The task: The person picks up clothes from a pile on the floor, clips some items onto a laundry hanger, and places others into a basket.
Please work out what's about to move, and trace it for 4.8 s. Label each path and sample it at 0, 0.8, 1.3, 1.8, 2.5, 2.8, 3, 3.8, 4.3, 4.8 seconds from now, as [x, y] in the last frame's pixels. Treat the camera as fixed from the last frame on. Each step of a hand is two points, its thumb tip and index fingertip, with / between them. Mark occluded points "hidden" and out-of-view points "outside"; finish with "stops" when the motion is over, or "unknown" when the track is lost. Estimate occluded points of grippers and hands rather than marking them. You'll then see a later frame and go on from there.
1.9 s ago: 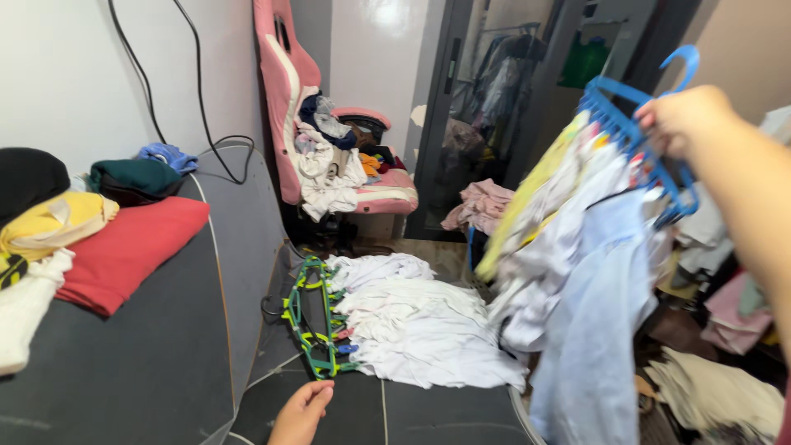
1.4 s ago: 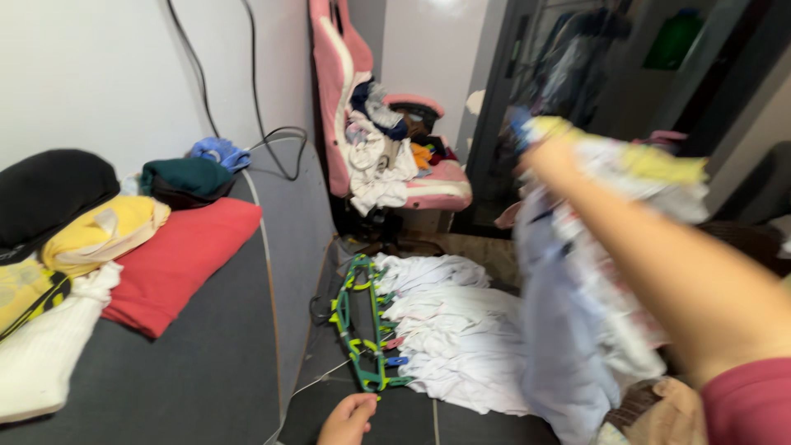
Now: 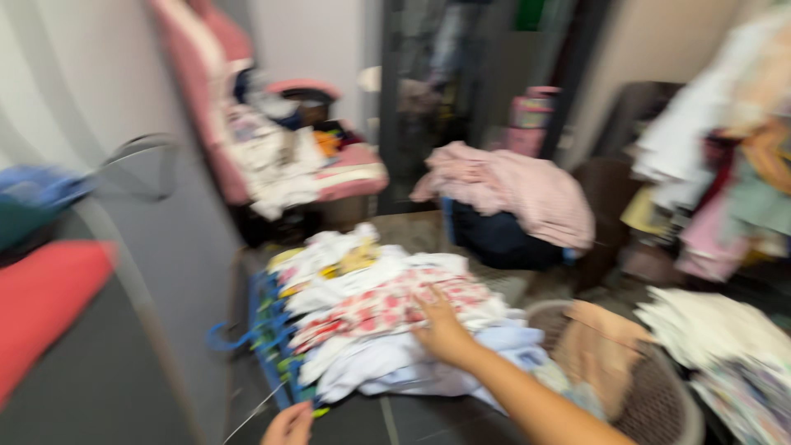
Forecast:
dusty pink clip hanger: hidden hidden hidden outside outside outside [722, 303] [607, 355] [402, 406] [420, 396]
left hand: [316, 404]/[317, 397] [518, 346]/[519, 332] [593, 360]/[587, 349] [550, 359]/[549, 349] outside [671, 324]/[663, 319] [622, 327]/[620, 321] [527, 356]/[519, 339] outside [484, 442]/[474, 395]
right hand: [415, 332]/[414, 298] outside outside outside outside outside outside [621, 363]/[594, 345] [441, 356]/[437, 340] [527, 352]/[527, 342]

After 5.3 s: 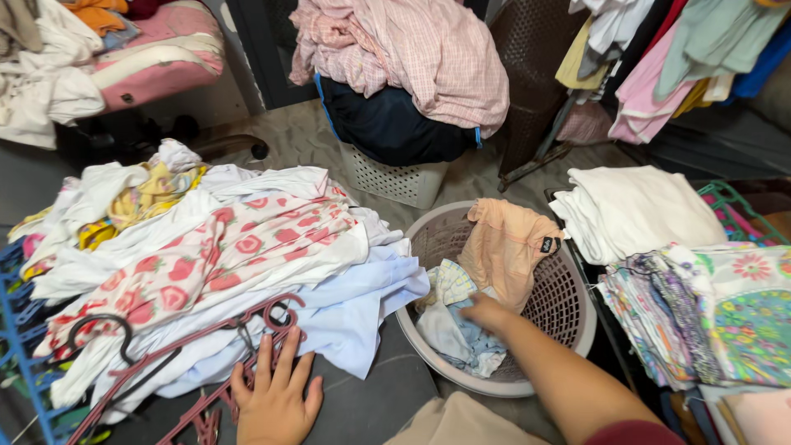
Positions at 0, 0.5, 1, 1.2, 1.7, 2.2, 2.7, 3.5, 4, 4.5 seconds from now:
dusty pink clip hanger: [198, 377] [212, 350] outside stops
light blue printed shorts: [470, 336] [461, 333] [467, 223] [340, 277] outside [216, 439] outside outside outside [299, 425]
white pastel checked shorts: [451, 284] [451, 284] [470, 323] outside [379, 339] [394, 338] [301, 399] outside outside outside
left hand: [317, 377]/[305, 352] [316, 379]/[308, 354] [324, 381]/[316, 347] [329, 417]/[316, 361] outside/[87, 442] outside outside [154, 434]/[202, 410] outside [294, 433]/[295, 414]
right hand: [457, 312]/[469, 296] [459, 330]/[446, 323] [514, 217]/[485, 182] [472, 192]/[417, 145] [405, 338]/[419, 305] [448, 332]/[448, 314] [348, 393]/[346, 367] outside outside [335, 394]/[329, 376]

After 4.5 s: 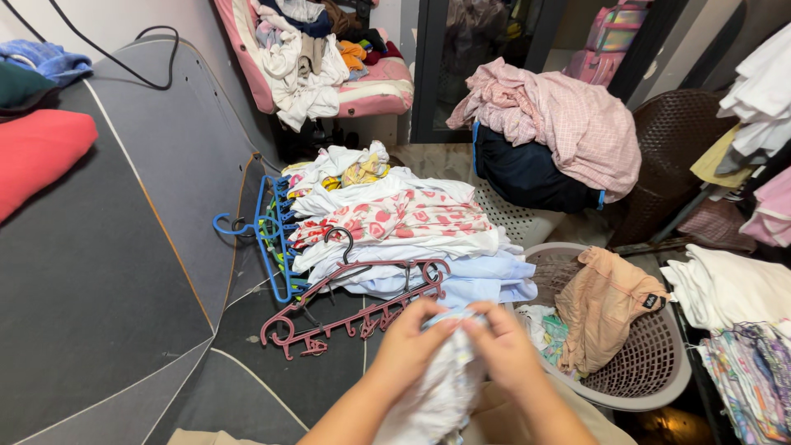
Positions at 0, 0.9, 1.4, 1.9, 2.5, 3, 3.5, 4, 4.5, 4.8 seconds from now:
dusty pink clip hanger: [355, 304] [354, 308] [348, 304] [351, 310] [348, 308] [340, 313] [322, 322] [337, 308] stops
light blue printed shorts: [455, 321] [437, 321] [437, 311] [444, 314] [446, 312] [466, 330] [489, 350] stops
white pastel checked shorts: [439, 389] [443, 365] [454, 351] [445, 348] [439, 348] [438, 344] [453, 401] stops
green printed pants: [552, 336] [552, 336] [552, 336] [552, 336] [552, 336] [552, 336] [552, 336] [552, 336] [538, 325] [541, 320]
left hand: [452, 324]/[449, 318] [429, 314]/[433, 321] [416, 303]/[417, 299] [415, 300]/[424, 308] [411, 296]/[422, 300] [412, 300]/[424, 307] [435, 298]/[429, 303] [487, 334]/[485, 301] stops
right hand: [467, 323]/[463, 313] [441, 327]/[442, 321] [441, 315]/[440, 314] [437, 315]/[440, 307] [435, 311]/[436, 309] [432, 304]/[431, 305] [534, 273]/[530, 273] [522, 366]/[523, 368] [517, 330]/[519, 331] [524, 330]/[523, 326]

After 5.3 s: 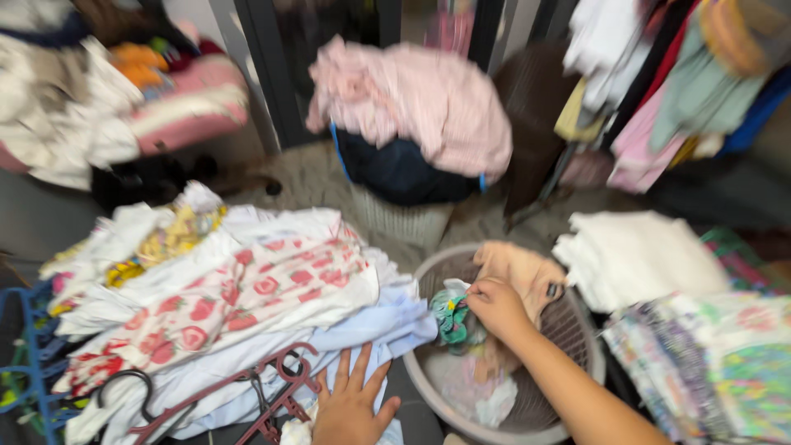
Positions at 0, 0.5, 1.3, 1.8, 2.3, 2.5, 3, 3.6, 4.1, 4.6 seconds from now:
dusty pink clip hanger: [222, 402] [222, 402] [222, 402] [222, 402] [222, 402] [222, 402] [221, 409] [226, 404] [220, 410] [207, 412]
green printed pants: [455, 324] hidden hidden hidden outside outside outside outside outside outside
left hand: [397, 406]/[387, 357] [433, 359]/[409, 314] outside unknown
right hand: [470, 300]/[472, 298] [451, 331]/[438, 322] outside/[300, 377] unknown

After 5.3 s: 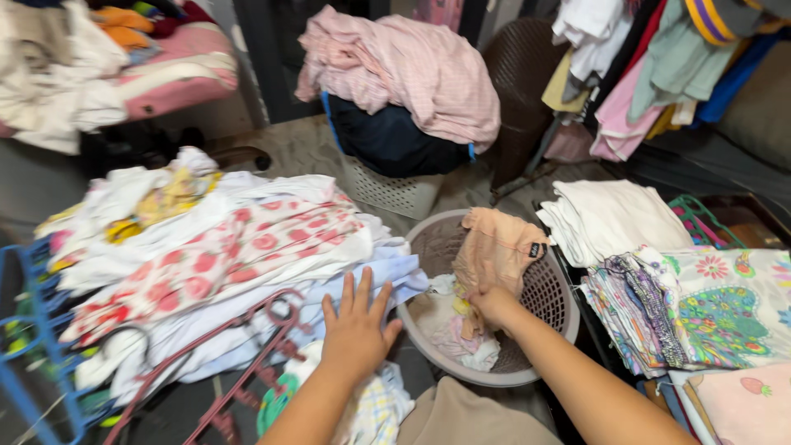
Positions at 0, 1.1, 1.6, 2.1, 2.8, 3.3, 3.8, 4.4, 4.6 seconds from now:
yellow printed baby garment: [463, 307] [463, 307] [463, 307] [463, 307] [465, 290] [475, 269] [386, 272] [228, 319] [176, 410]
pale pink baby garment: [467, 340] [467, 340] [467, 340] [467, 340] [456, 322] [494, 295] outside outside outside
left hand: [396, 326]/[383, 283] [401, 326]/[377, 289] [399, 322]/[380, 289] [401, 320]/[380, 289] [402, 322]/[380, 291] [404, 326]/[381, 284] [370, 272]/[371, 246] [98, 329]/[128, 314] [131, 327]/[153, 315]
right hand: [467, 297]/[466, 303] [466, 362]/[447, 338] [441, 311]/[435, 300] [466, 299]/[464, 287] [470, 302]/[479, 295] [505, 272]/[495, 257] [417, 216]/[391, 192] [355, 302]/[335, 277] [398, 298]/[365, 278]

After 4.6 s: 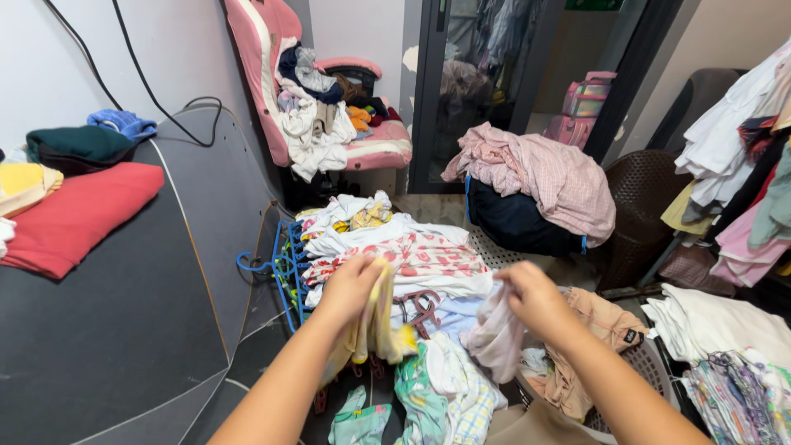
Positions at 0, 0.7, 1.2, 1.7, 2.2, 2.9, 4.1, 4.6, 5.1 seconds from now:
dusty pink clip hanger: [408, 315] [408, 315] [408, 315] [408, 315] [408, 315] [408, 315] [408, 315] [354, 340] [361, 336]
yellow printed baby garment: [371, 321] [357, 348] [357, 330] [359, 327] [353, 345] [374, 414] [449, 394] [480, 400] [474, 373]
pale pink baby garment: [497, 331] [497, 325] [430, 354] [442, 361] [440, 370] [430, 392] [487, 357] [387, 417] [391, 395]
left hand: [376, 263]/[380, 264] [371, 327]/[363, 312] [358, 364]/[369, 357] [368, 361]/[365, 346] [368, 314]/[368, 314] [438, 314]/[435, 287] [474, 240]/[469, 235] [380, 360]/[377, 351] [393, 353]/[389, 359]
right hand: [512, 294]/[496, 275] [517, 290]/[512, 289] [439, 373]/[436, 379] [439, 340]/[432, 325] [431, 326]/[428, 321] [438, 304]/[433, 287] [488, 243]/[481, 240] [392, 377]/[390, 378] [400, 378]/[398, 375]

